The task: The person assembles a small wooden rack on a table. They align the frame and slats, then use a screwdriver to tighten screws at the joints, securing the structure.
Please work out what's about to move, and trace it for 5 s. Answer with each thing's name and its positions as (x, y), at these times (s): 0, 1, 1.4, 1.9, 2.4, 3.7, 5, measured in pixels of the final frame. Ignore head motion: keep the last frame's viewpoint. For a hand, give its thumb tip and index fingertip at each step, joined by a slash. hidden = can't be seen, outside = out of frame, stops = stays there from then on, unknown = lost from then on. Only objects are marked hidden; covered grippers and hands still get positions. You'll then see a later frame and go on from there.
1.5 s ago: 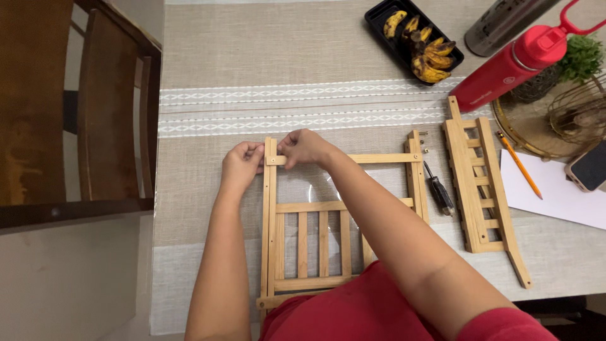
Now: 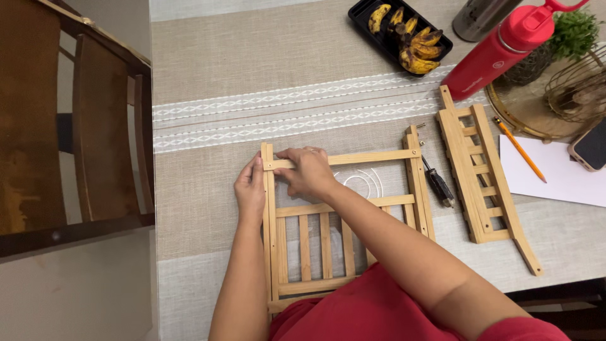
large slatted wooden rack frame: (341, 224) (341, 227) (342, 227) (344, 224) (354, 225) (372, 211) (340, 257)
left hand: (258, 160)/(263, 153) (257, 157)/(263, 155) (250, 154)/(257, 156) (249, 152)/(250, 153) (293, 138)/(290, 131) (426, 151)/(430, 133) (270, 243)/(248, 225)
right hand: (275, 175)/(280, 157) (279, 179)/(277, 159) (280, 181)/(277, 158) (279, 180)/(277, 156) (306, 145)/(300, 131) (440, 138)/(440, 128) (431, 82)/(418, 86)

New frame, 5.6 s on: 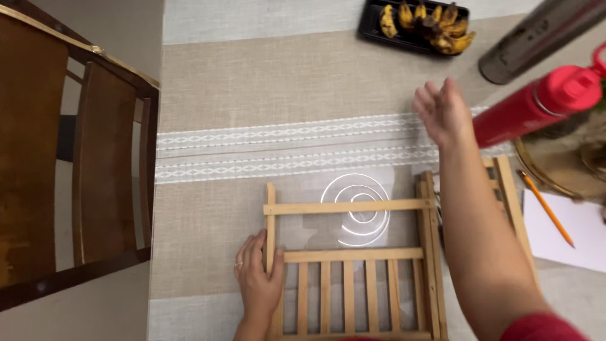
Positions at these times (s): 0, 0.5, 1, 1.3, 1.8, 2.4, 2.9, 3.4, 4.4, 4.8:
large slatted wooden rack frame: (350, 272) (345, 234) (349, 226) (338, 234) (315, 184) (311, 187) (310, 179) (312, 180) (307, 177) (307, 176)
black-handled screwdriver: (436, 196) (436, 196) (436, 196) (436, 196) (432, 195) (428, 222) (414, 221) (397, 208) (394, 206) (389, 207)
left hand: (281, 252)/(264, 233) (281, 224)/(262, 203) (287, 219)/(269, 199) (274, 226)/(258, 212) (253, 182)/(240, 169) (374, 233)/(377, 213) (368, 218)/(373, 201) stops
right hand: (448, 82)/(443, 77) (415, 213)/(424, 192) (413, 226)/(433, 205) (402, 229)/(417, 209) (434, 205)/(440, 185) (429, 228)/(432, 215) (408, 221)/(414, 216) (398, 200)/(405, 190) (397, 188)/(406, 191) (384, 197)/(388, 196)

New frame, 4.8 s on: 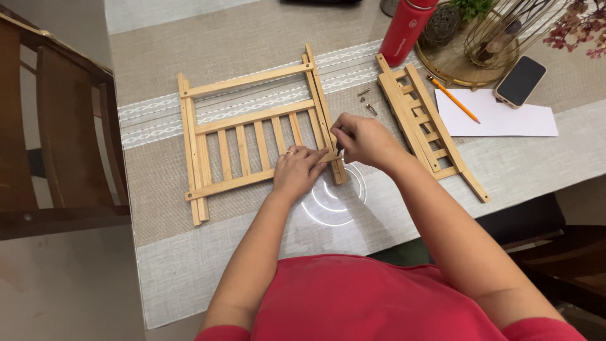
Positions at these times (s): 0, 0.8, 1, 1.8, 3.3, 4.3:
black-handled screwdriver: (339, 143) (347, 142) (346, 147) (348, 147) (355, 147) (354, 142)
left hand: (326, 164)/(327, 148) (326, 166)/(326, 149) (328, 170)/(329, 155) (328, 172)/(330, 156) (361, 159)/(356, 148) (355, 149)/(350, 138)
right hand: (332, 134)/(337, 135) (339, 138)/(340, 123) (337, 149)/(350, 137) (346, 148)/(339, 132) (359, 153)/(354, 143) (350, 141)/(362, 134)

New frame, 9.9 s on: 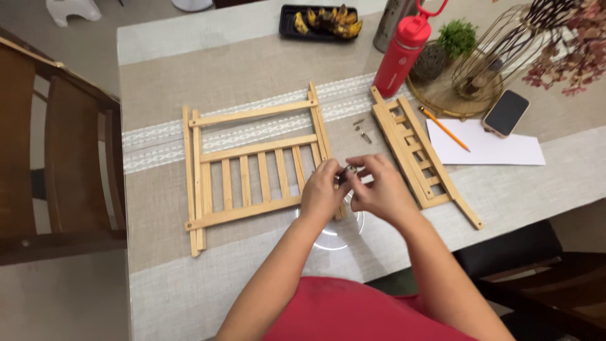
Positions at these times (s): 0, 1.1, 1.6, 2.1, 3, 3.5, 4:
right hand: (350, 176)/(349, 161) (340, 170)/(338, 157) (341, 178)/(337, 169) (342, 182)/(336, 172) (339, 174)/(339, 162) (341, 180)/(340, 169) (341, 178)/(336, 171)

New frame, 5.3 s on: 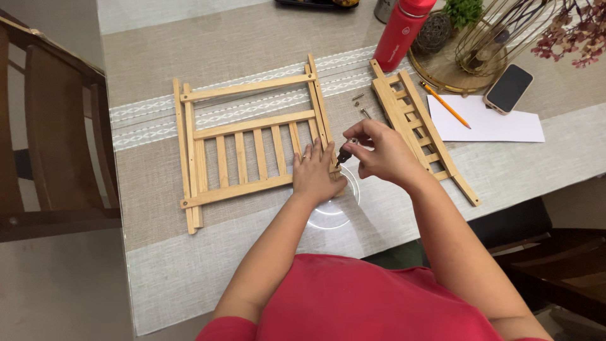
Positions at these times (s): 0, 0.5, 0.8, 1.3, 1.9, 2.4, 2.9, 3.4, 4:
large slatted wooden rack frame: (258, 139) (256, 140) (258, 139) (257, 138) (257, 140) (256, 131) (259, 125) (264, 127) (260, 131)
black-handled screwdriver: (346, 152) (342, 153) (340, 156) (341, 153) (341, 148) (343, 142) (340, 138) (351, 144) (338, 141)
right hand: (345, 149)/(347, 140) (347, 151)/(345, 144) (335, 151)/(336, 142) (339, 145)/(338, 134) (335, 138)/(339, 130) (344, 140)/(348, 128) (341, 138)/(343, 130) (344, 152)/(344, 148) (329, 139)/(336, 131)

